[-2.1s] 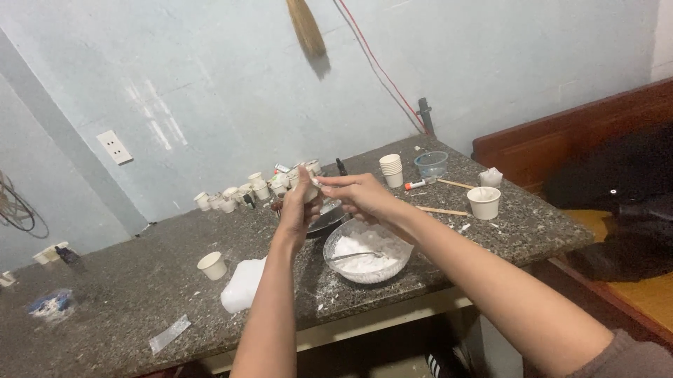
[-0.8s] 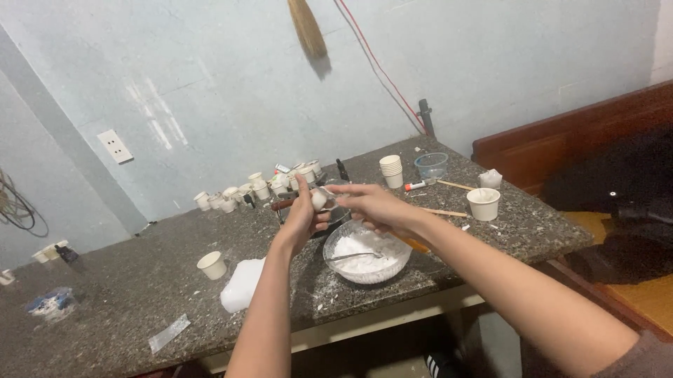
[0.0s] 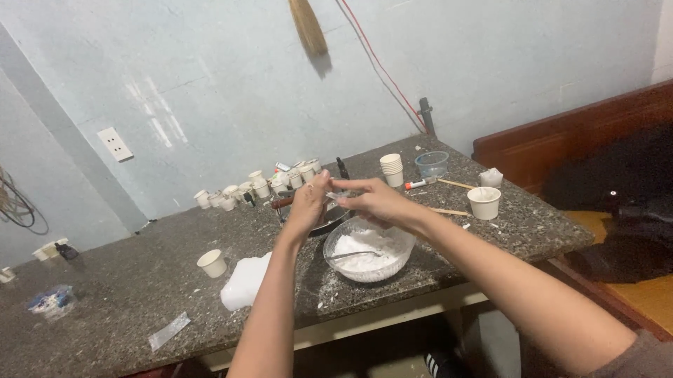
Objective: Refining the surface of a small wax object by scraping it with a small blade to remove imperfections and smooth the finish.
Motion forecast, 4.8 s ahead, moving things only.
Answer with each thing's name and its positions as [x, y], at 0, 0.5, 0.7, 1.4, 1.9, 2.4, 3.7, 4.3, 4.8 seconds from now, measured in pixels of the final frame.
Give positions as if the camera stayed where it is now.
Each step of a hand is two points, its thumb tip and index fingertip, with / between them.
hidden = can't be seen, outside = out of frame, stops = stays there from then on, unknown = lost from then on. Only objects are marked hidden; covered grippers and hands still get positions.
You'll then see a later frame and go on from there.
small knife with yellow handle: [370, 215] [369, 214] [372, 214] [367, 216] [368, 218] [377, 215] [395, 209] [380, 208] [371, 210]
left hand: [328, 172]/[340, 186] [326, 170]/[331, 186] [328, 168]/[331, 188] [313, 160]/[323, 185] [326, 168]/[320, 188] [331, 165]/[327, 188] [322, 194]/[331, 185] [325, 192]/[326, 182] [328, 182]/[330, 178]
right hand: [338, 203]/[329, 186] [332, 201]/[323, 186] [338, 198]/[327, 185] [329, 200]/[320, 183] [330, 203]/[323, 188] [338, 198]/[328, 188] [364, 197]/[352, 182] [354, 191]/[334, 183] [336, 179]/[337, 198]

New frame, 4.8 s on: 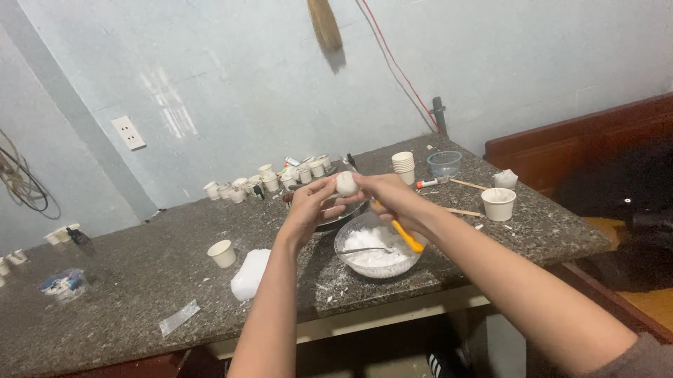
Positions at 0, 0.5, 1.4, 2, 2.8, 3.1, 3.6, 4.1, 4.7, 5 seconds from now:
small round white wax piece: [347, 184] [346, 181] [345, 181] [345, 180] [347, 183] [346, 183] [348, 185] [342, 178] [332, 177] [327, 182]
small knife with yellow handle: [383, 208] [386, 202] [386, 204] [386, 203] [386, 203] [385, 202] [383, 197] [398, 195] [362, 191] [359, 180]
left hand: [340, 179]/[342, 174] [348, 186]/[340, 170] [354, 202]/[338, 167] [354, 194]/[340, 169] [338, 178]/[341, 189] [341, 179]/[347, 190] [347, 179]/[351, 188] [336, 169]/[350, 176] [325, 168]/[350, 169] [319, 174]/[340, 172]
right hand: [349, 176]/[349, 195] [354, 176]/[352, 186] [356, 176]/[352, 184] [356, 182]/[353, 184] [356, 178]/[354, 188] [354, 177]/[352, 179] [356, 177]/[351, 181] [379, 149]/[358, 189] [343, 175]/[344, 170] [337, 170]/[335, 184]

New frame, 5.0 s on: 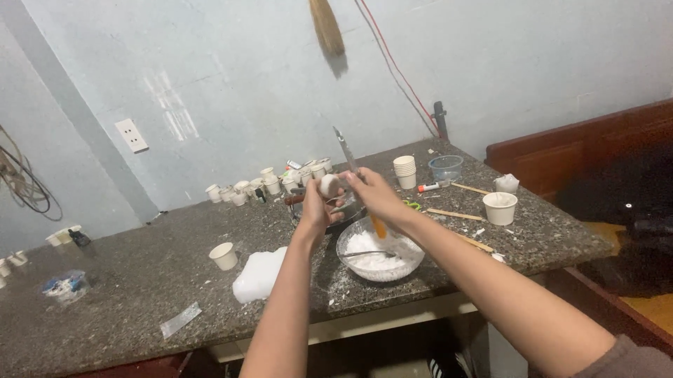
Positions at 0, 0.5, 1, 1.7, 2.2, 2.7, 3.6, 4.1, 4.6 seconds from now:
small knife with yellow handle: [361, 185] [364, 185] [346, 191] [357, 206] [358, 203] [358, 205] stops
left hand: [321, 178]/[342, 177] [323, 183]/[344, 180] [300, 169]/[344, 173] [309, 160]/[342, 166] [309, 166]/[337, 174] [312, 171]/[337, 178] [318, 163]/[335, 172] [319, 159]/[328, 178] [317, 162]/[330, 178]
right hand: [339, 175]/[337, 188] [362, 164]/[350, 179] [331, 187]/[334, 182] [336, 198]/[336, 178] [337, 199]/[332, 180] [335, 201]/[330, 187] [337, 205]/[332, 181] stops

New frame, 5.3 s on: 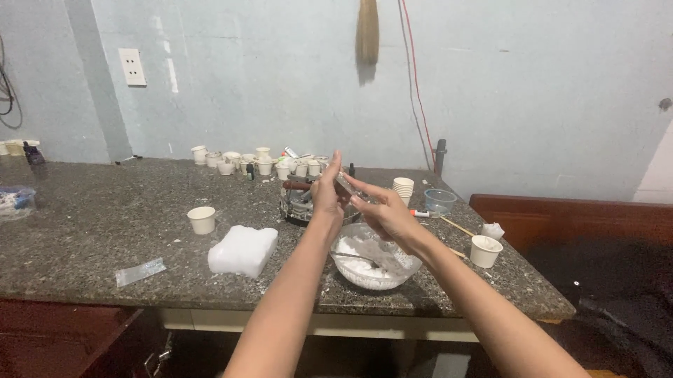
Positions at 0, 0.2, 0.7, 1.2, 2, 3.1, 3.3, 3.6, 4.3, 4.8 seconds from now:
small knife with yellow handle: [371, 208] [372, 208] [369, 210] [372, 210] [370, 207] [379, 209] [384, 206] [393, 202] [379, 209] [378, 206]
left hand: [342, 145]/[346, 164] [341, 146]/[346, 166] [336, 153]/[348, 165] [336, 145]/[348, 164] [336, 144]/[346, 165] [345, 147]/[352, 174] [320, 146]/[345, 172] [330, 171]/[350, 169] [320, 164]/[371, 184] [344, 153]/[368, 185]
right hand: [351, 200]/[347, 180] [351, 201]/[345, 180] [348, 202]/[348, 175] [348, 201]/[344, 170] [344, 198]/[339, 168] [360, 201]/[351, 182] [368, 192]/[363, 174] [378, 182]/[370, 185] [362, 195]/[364, 171] [358, 194]/[358, 170]

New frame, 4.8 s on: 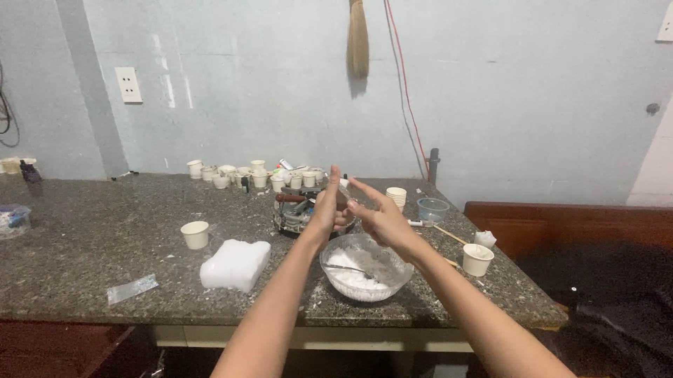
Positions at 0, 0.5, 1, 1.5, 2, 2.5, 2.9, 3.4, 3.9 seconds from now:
small round white wax piece: [343, 189] [339, 187] [336, 185] [337, 187] [336, 186] [335, 186] [331, 183] [328, 183] [346, 185]
left hand: [334, 165]/[359, 196] [329, 161]/[353, 182] [330, 162]/[346, 182] [334, 162]/[344, 186] [333, 159]/[344, 183] [331, 158]/[342, 183] [319, 155]/[342, 175] [322, 172]/[335, 167] [308, 172]/[363, 179]
right hand: [348, 205]/[348, 182] [342, 205]/[343, 175] [338, 205]/[339, 176] [336, 203]/[338, 176] [342, 203]/[342, 180] [343, 206]/[342, 187] [349, 199]/[348, 191] [364, 195]/[362, 190] [350, 200]/[355, 186]

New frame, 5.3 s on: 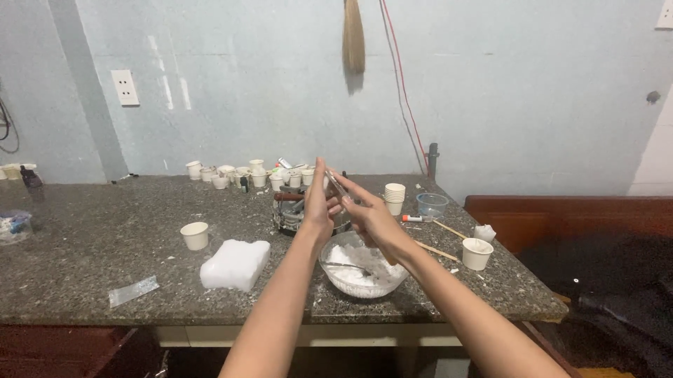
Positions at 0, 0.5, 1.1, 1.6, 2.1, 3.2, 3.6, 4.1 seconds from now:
small round white wax piece: [330, 181] [331, 183] [334, 183] [338, 182] [336, 183] [332, 184] [327, 190] [339, 197]
small knife with yellow handle: [360, 215] [355, 211] [360, 210] [366, 212] [362, 217] [359, 218] [360, 223] [376, 223]
left hand: [322, 160]/[339, 171] [318, 156]/[343, 173] [323, 155]/[345, 171] [325, 156]/[348, 167] [328, 168]/[349, 184] [329, 160]/[338, 177] [334, 165]/[338, 181] [335, 189]/[356, 187]
right hand: [342, 198]/[335, 177] [344, 198]/[346, 171] [349, 200]/[350, 174] [352, 205]/[355, 177] [342, 208]/[345, 180] [339, 205]/[335, 185] [342, 206]/[336, 195] [363, 193]/[352, 207]

